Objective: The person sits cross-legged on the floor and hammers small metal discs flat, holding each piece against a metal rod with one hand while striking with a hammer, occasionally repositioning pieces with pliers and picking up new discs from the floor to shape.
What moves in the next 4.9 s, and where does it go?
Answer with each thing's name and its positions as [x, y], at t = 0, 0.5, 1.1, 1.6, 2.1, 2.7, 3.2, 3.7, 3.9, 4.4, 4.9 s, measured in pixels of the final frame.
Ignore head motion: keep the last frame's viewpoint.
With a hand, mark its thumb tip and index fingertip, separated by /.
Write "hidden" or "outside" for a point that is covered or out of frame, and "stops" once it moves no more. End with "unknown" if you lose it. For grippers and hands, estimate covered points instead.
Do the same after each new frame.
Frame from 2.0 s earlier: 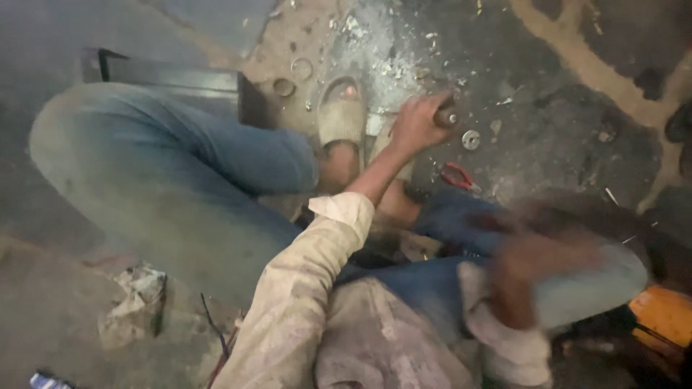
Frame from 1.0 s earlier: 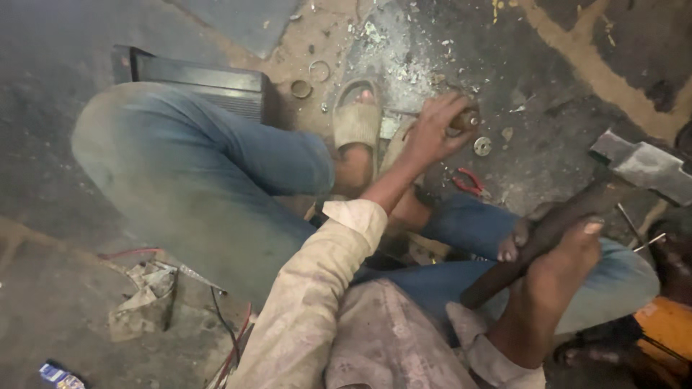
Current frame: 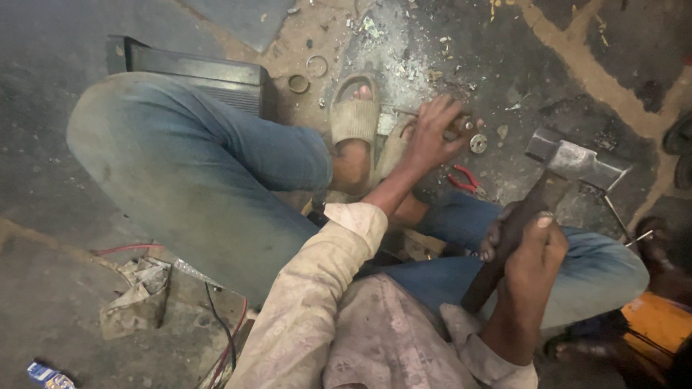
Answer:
wooden-handled steel hammer: [541, 200] [526, 195] [556, 191] [528, 168] [580, 147] [623, 229] [585, 198] [502, 160] [625, 243] [495, 179] [479, 201]
cylindrical metal rod: [463, 125] [457, 120] [438, 114] [441, 111] [448, 108] [464, 125] [455, 121] [456, 107] [456, 104] [446, 88] [369, 56]
left hand: [470, 133]/[465, 111] [474, 122]/[460, 109] [451, 109]/[442, 98] [444, 109]/[441, 87] [452, 110]/[447, 82] [463, 132]/[464, 103] [459, 128]/[457, 98] [463, 114]/[461, 84] [464, 113]/[457, 80] [455, 87]/[440, 67] [389, 48]/[385, 60]
right hand: [549, 212]/[507, 215] [531, 208]/[500, 214] [536, 207]/[532, 212] [520, 184]/[520, 195] [561, 162]/[561, 172] [612, 249]/[576, 215] [575, 226]/[566, 213] [504, 164]/[497, 185] [558, 195]/[556, 207] [505, 174]/[483, 195] [497, 194]/[468, 212]

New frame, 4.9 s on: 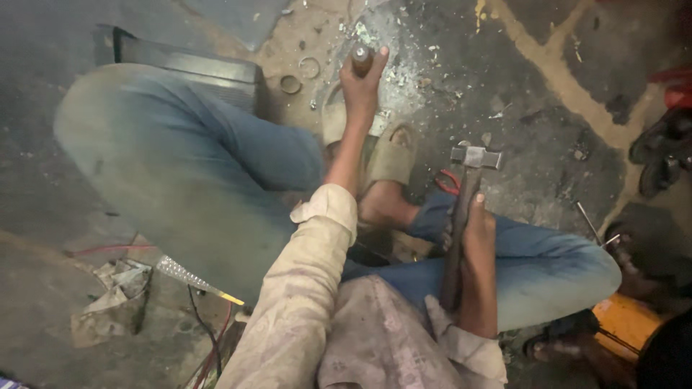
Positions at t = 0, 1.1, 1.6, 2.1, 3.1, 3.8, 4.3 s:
wooden-handled steel hammer: [466, 203] [456, 210] [613, 277] [616, 283] [479, 201] [475, 200] [604, 257]
cylindrical metal rod: [362, 59] [407, 86] [440, 127] [443, 119] [455, 142] [451, 128] [456, 117]
left hand: [383, 53]/[377, 64] [432, 89]/[415, 82] [449, 133]/[447, 102] [451, 129]/[452, 96] [457, 148]/[463, 119] [457, 139]/[458, 104] [461, 123]/[457, 94]
right hand: [483, 196]/[456, 214] [477, 204]/[446, 222] [563, 237]/[559, 244] [580, 230]/[572, 236] [489, 195]/[465, 210] [484, 197]/[462, 213] [589, 224]/[575, 232]

